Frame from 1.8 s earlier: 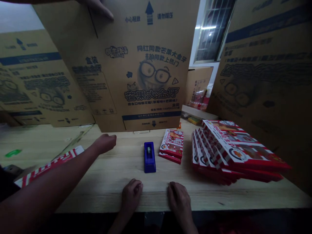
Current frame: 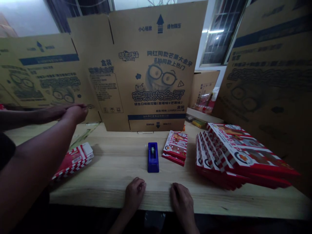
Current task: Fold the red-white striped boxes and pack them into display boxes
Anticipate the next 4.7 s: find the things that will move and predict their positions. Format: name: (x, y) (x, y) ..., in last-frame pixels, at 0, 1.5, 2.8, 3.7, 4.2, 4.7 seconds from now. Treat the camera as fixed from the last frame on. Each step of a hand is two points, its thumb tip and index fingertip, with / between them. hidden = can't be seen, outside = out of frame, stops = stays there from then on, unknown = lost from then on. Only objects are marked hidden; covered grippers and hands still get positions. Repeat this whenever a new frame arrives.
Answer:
left hand: (144, 183)/(145, 186) (144, 183)/(145, 187) (144, 184)/(144, 184) (145, 183)/(146, 181) (151, 189)/(149, 183) (143, 196)/(145, 195)

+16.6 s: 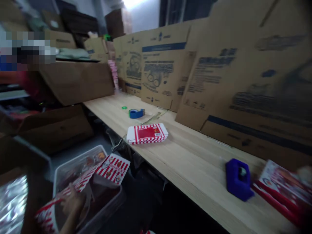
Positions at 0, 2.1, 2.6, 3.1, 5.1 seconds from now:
blue desktop tape dispenser: (239, 179) hidden (250, 165) stops
open red-white display box with white lid: hidden (207, 155) (213, 149) (218, 143) (218, 143)

